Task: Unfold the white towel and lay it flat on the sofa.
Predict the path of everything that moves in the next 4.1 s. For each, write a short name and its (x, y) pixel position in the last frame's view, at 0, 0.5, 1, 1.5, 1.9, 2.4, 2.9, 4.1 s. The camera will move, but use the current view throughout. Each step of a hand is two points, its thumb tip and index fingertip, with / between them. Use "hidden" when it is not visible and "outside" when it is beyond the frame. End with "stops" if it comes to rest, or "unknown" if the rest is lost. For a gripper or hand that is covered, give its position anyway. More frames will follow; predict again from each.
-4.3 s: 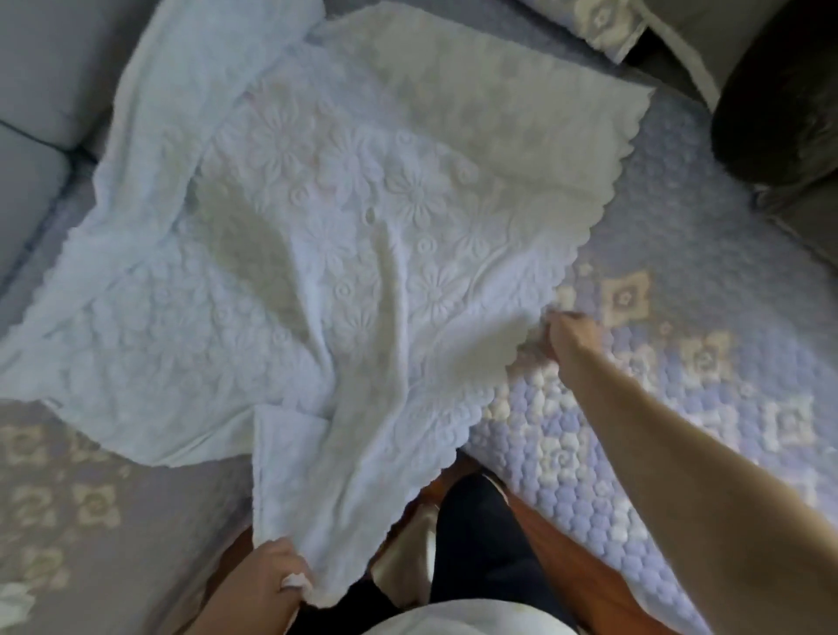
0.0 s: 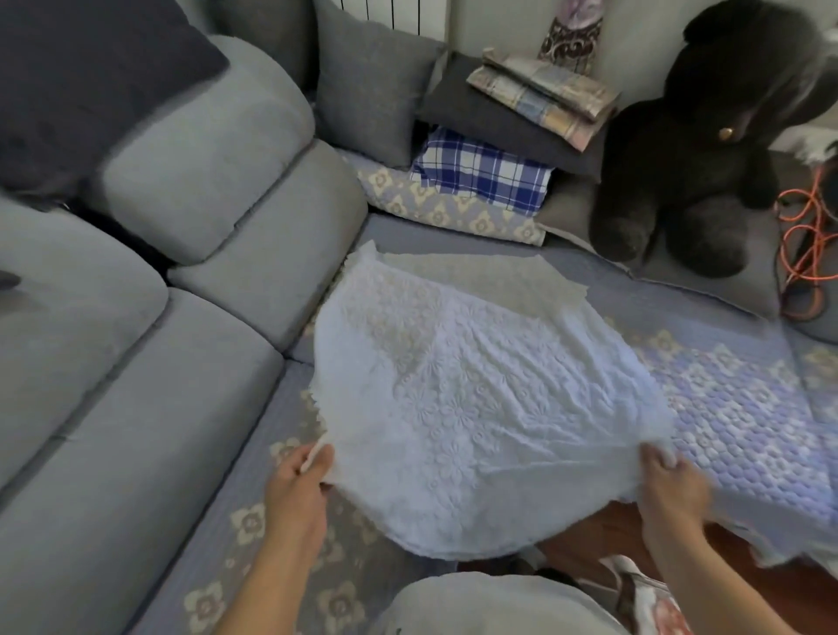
white embossed towel with scalloped edges: (478, 399) (433, 342) (410, 357) (410, 356) (428, 342) (461, 289) (492, 248) (629, 199)
left hand: (329, 451)/(332, 445) (404, 437)/(406, 422) (382, 449)/(388, 433) (388, 473)/(376, 446) (398, 474)/(392, 441) (402, 397)/(405, 392) (437, 240)/(450, 215) (652, 26)/outside
right hand: (644, 449)/(640, 464) (418, 432)/(419, 431) (397, 453)/(390, 454) (398, 496)/(346, 479) (404, 462)/(389, 464) (425, 389)/(420, 390) (460, 346)/(445, 299) (669, 227)/(671, 221)

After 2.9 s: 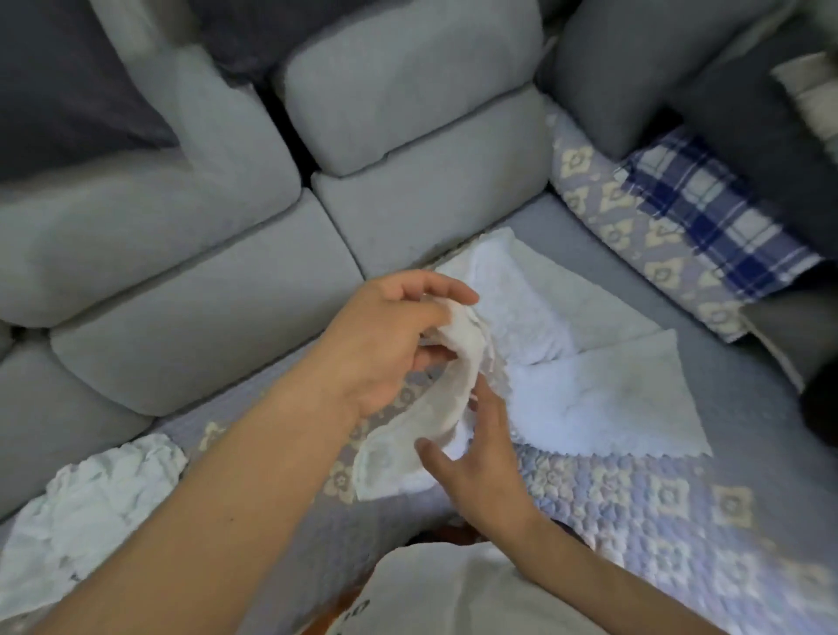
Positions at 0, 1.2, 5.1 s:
white embossed towel with scalloped edges: (537, 367) (794, 492) hidden
left hand: (448, 321)/(477, 305) outside unknown
right hand: (418, 441)/(465, 372) outside unknown

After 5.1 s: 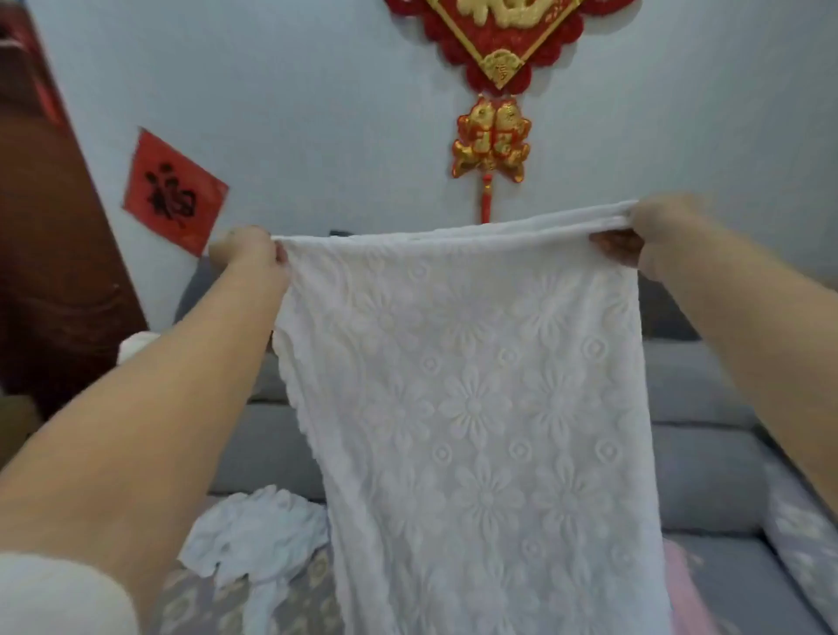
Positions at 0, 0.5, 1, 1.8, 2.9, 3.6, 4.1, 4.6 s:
white embossed towel with scalloped edges: hidden (54, 327) (275, 505) (388, 598) (262, 558) (264, 562) (278, 571) (253, 565)

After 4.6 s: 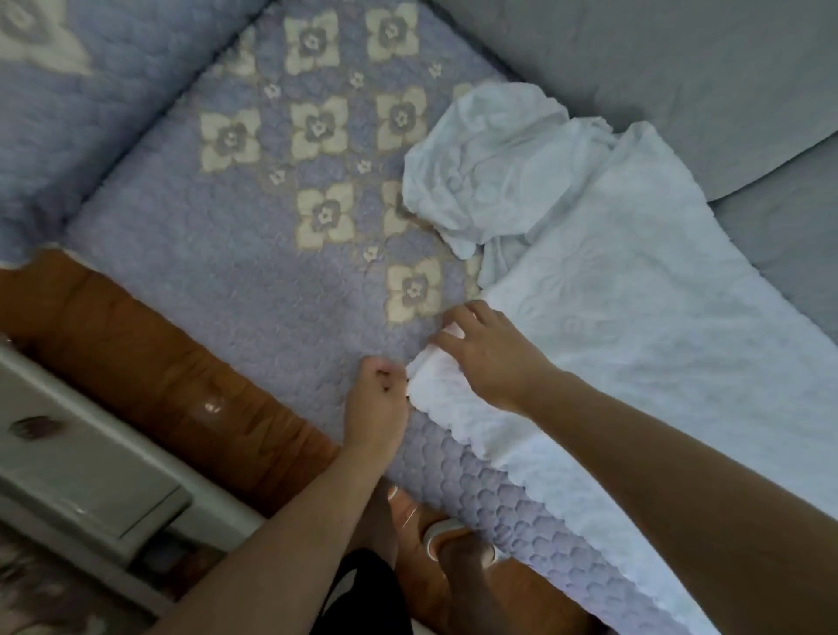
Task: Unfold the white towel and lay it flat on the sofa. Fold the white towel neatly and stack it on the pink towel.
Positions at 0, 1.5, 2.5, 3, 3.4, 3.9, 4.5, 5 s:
white embossed towel with scalloped edges: (668, 367) (671, 392) (638, 363) (704, 408) (795, 506) (750, 494) (692, 454) (686, 453)
left hand: (405, 360)/(405, 371) (440, 369)/(432, 381) (359, 357)/(338, 389) (421, 389)/(407, 404) (453, 383)/(439, 417) (411, 419)/(376, 446) (380, 404)/(371, 410) (374, 396)/(342, 405)
right hand: (476, 362)/(440, 336) (669, 151)/(631, 154) (560, 284)/(560, 237) (521, 509)/(499, 515) (593, 550)/(554, 540) (470, 456)/(412, 443) (585, 523)/(558, 508) (570, 533)/(566, 528)

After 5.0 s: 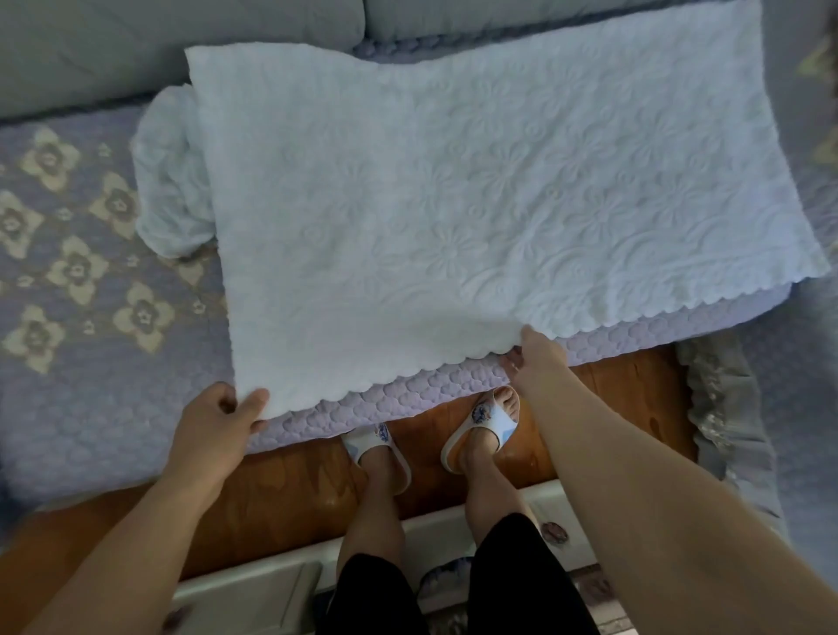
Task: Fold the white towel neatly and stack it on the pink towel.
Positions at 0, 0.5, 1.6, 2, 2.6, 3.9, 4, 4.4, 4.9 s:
white embossed towel with scalloped edges: (498, 209) (497, 193) (458, 197) (455, 202) (451, 208) (447, 204) (449, 203) (445, 207) (452, 203)
left hand: (263, 388)/(237, 414) (270, 380)/(262, 378) (247, 375)/(255, 376) (281, 377)/(285, 383) (285, 387)/(283, 382) (293, 391)/(281, 385) (290, 392)/(283, 383) (261, 380)/(259, 381) (267, 380)/(263, 381)
right hand: (514, 333)/(511, 333) (492, 357)/(492, 360) (453, 322)/(457, 329) (438, 343)/(438, 356) (438, 361)/(439, 364) (413, 371)/(414, 376) (417, 371)/(417, 372) (411, 371)/(413, 377) (454, 351)/(455, 360)

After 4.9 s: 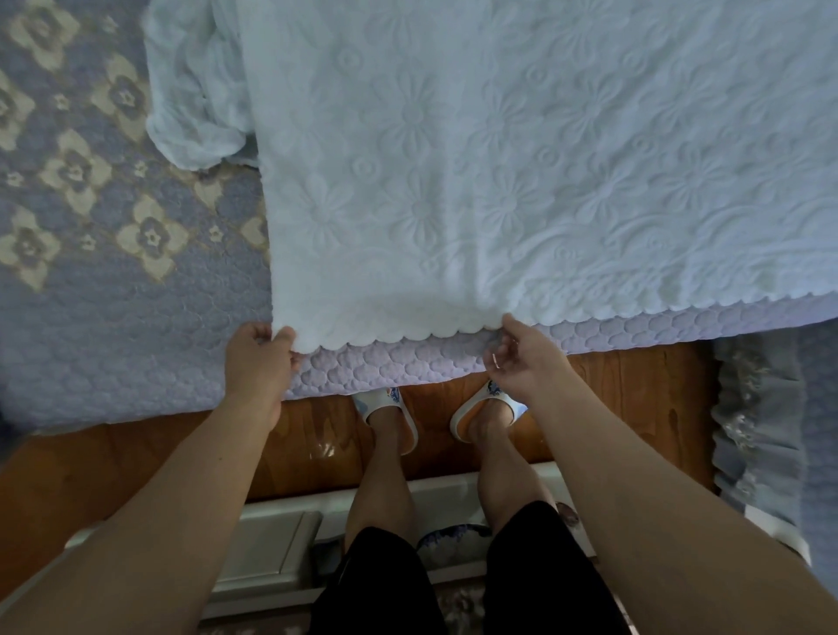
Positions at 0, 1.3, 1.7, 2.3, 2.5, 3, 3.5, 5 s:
white embossed towel with scalloped edges: (530, 137) (562, 124) (550, 146) (531, 144) (540, 132) (547, 136) (559, 137) (600, 129)
left hand: (287, 325)/(283, 326) (309, 280)/(308, 265) (305, 227)/(314, 215) (294, 298)/(299, 287) (307, 324)/(308, 318) (300, 320)/(308, 328) (289, 302)/(296, 289) (348, 307)/(352, 299)
right hand: (500, 317)/(500, 327) (589, 258)/(582, 263) (469, 355)/(460, 351) (407, 357)/(395, 351) (575, 302)/(548, 313) (548, 282)/(538, 301) (557, 279)/(527, 294) (442, 299)/(454, 253)

